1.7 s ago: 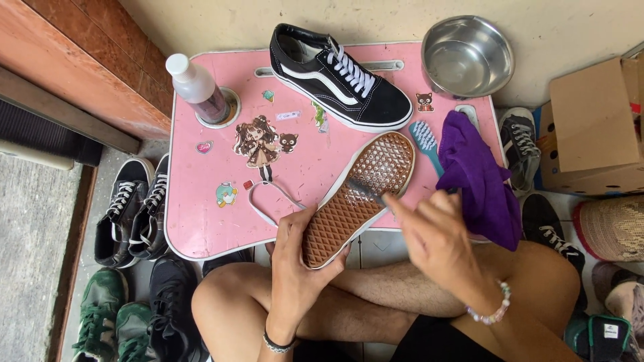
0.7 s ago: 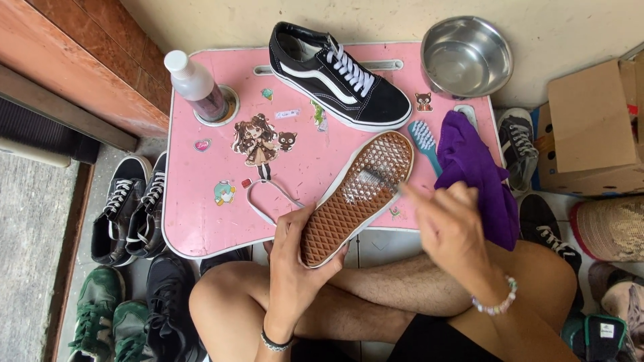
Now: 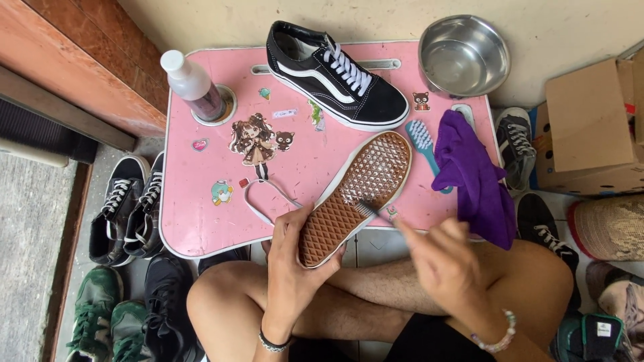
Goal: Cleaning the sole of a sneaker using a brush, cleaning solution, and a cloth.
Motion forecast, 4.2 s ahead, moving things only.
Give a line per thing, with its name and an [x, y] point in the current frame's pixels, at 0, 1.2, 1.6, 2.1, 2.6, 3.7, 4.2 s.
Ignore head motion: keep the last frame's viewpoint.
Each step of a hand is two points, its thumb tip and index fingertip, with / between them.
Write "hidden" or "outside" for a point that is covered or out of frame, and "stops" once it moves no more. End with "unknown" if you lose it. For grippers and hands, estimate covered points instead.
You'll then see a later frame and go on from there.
black toothbrush with white bristles: [381, 217] [402, 195] [397, 195] [391, 196] [400, 194] [392, 182] [387, 160]
right hand: [409, 242]/[399, 222] [423, 217]/[415, 198] [420, 217]/[411, 200] [413, 222]/[404, 200] [420, 229]/[416, 204] [405, 214]/[401, 191] [395, 190]/[395, 168]

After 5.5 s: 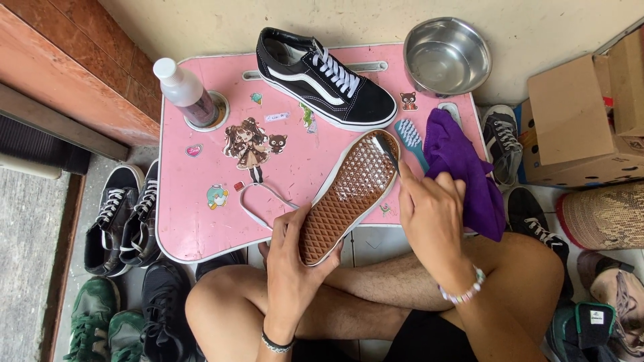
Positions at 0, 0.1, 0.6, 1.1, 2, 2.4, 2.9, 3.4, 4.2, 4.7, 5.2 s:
black toothbrush with white bristles: [391, 157] [399, 174] [397, 153] [397, 149] [469, 93] [453, 59] [460, 63] [471, 94] [413, 162] [399, 178] [396, 197]
right hand: [401, 182]/[400, 163] [409, 203]/[408, 180] [404, 177]/[406, 157] [406, 175]/[405, 151] [483, 119]/[481, 102] [463, 70]/[460, 60] [469, 75]/[467, 67] [480, 111]/[475, 97] [429, 185]/[423, 166] [414, 203]/[407, 180] [413, 226]/[406, 200]

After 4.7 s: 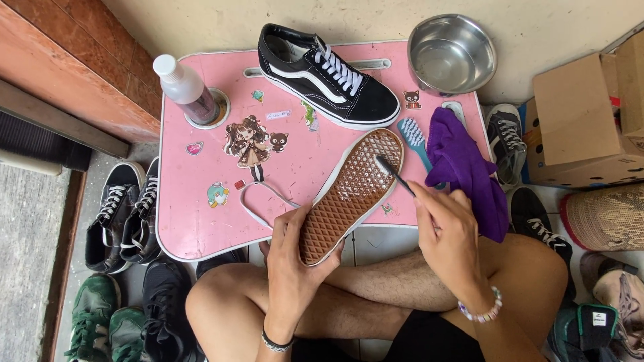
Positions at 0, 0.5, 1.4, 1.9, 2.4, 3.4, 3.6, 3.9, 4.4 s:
black toothbrush with white bristles: [401, 180] [397, 199] [411, 194] [385, 215] [393, 212] [390, 206] [399, 200] [395, 201] [389, 196]
right hand: [416, 205]/[408, 182] [414, 228]/[407, 202] [429, 221]/[423, 201] [410, 249]/[399, 223] [417, 244]/[408, 222] [414, 235]/[404, 212] [421, 227]/[412, 203] [416, 226]/[409, 207] [411, 221]/[402, 202]

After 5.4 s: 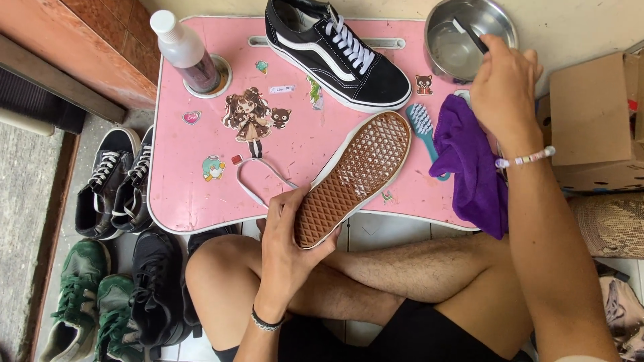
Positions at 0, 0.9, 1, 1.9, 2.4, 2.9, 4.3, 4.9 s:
black toothbrush with white bristles: [476, 39] [462, 40] [461, 39] [477, 38] [484, 80] [487, 87] [354, 197] [364, 186]
right hand: [490, 61]/[482, 38] [472, 56]/[468, 41] [472, 56]/[467, 41] [485, 55]/[486, 38] [494, 108]/[489, 85] [501, 113]/[499, 100] [376, 222]/[367, 205] [385, 211]/[376, 191]

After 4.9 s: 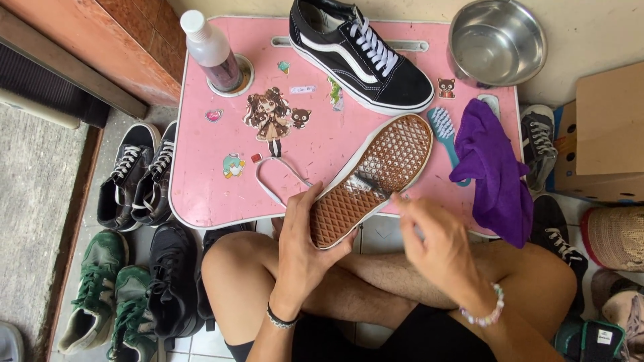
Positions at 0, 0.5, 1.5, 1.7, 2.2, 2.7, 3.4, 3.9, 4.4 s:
black toothbrush with white bristles: [381, 191] [380, 192] [390, 196] [399, 198] [391, 201] [388, 209] [376, 199] [373, 211] [379, 220]
right hand: [402, 217]/[393, 196] [400, 215]/[394, 201] [407, 220]/[407, 222] [417, 221]/[411, 208] [409, 224]/[404, 211] [403, 232]/[403, 230] [389, 222]/[386, 205] [382, 240]/[379, 223] [388, 251]/[386, 233]

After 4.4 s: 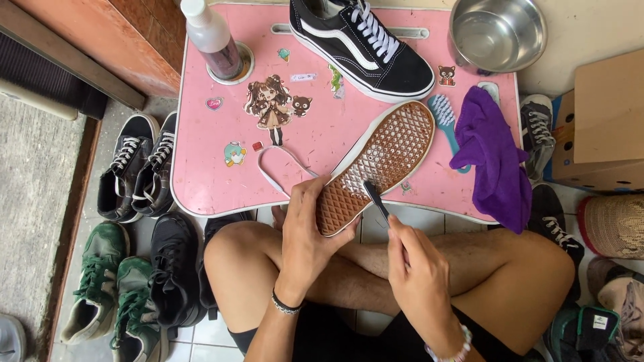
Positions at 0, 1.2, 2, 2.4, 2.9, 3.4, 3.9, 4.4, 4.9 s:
black toothbrush with white bristles: [381, 207] [388, 182] [390, 180] [377, 189] [377, 207] [376, 207] [372, 190] [373, 200] [374, 217]
right hand: [391, 238]/[388, 220] [399, 211]/[398, 194] [396, 206]/[395, 193] [385, 218]/[382, 200] [385, 238]/[385, 220] [385, 236]/[385, 217] [384, 218]/[382, 198] [383, 230]/[382, 213] [383, 251]/[381, 231]

